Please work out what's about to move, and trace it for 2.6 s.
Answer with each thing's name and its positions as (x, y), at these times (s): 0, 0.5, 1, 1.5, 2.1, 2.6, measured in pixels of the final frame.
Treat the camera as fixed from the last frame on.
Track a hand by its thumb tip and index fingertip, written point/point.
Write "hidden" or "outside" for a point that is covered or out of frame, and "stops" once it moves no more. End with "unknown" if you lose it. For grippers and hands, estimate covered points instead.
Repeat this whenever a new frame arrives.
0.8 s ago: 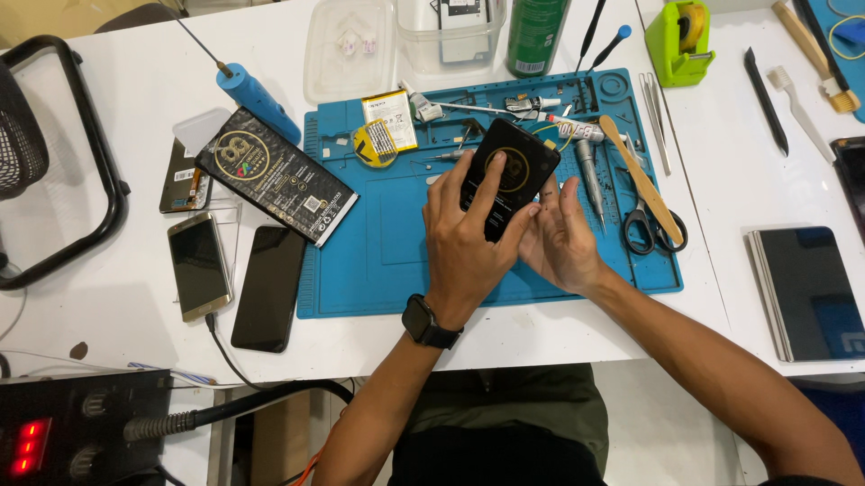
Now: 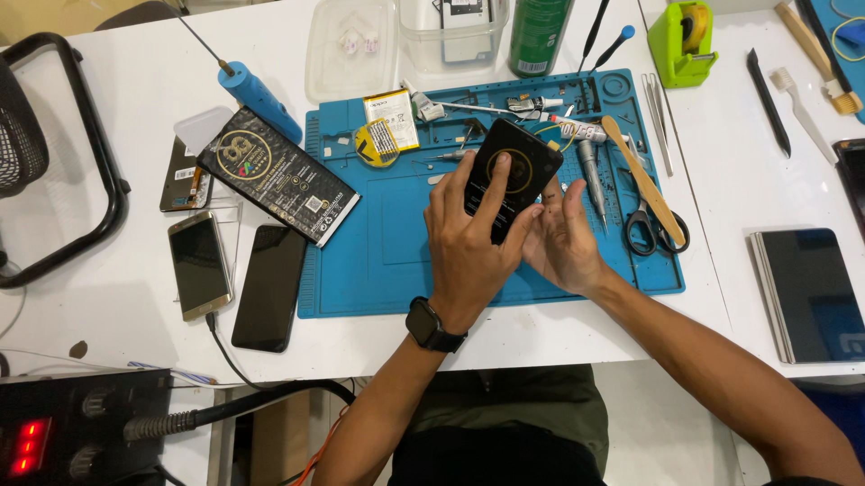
phone screen with black and gold printed film: (510, 181) (513, 181) (516, 181) (520, 174) stops
left hand: (538, 216)/(506, 165) (540, 216)/(511, 167) (545, 214)/(517, 165) (453, 216)/(399, 173) (483, 227)/(452, 208) (480, 228)/(445, 208)
right hand: (582, 190)/(516, 156) (584, 191)/(520, 157) (581, 192)/(518, 162) (598, 166)/(536, 141) (608, 156)/(531, 141) (592, 167)/(532, 142)

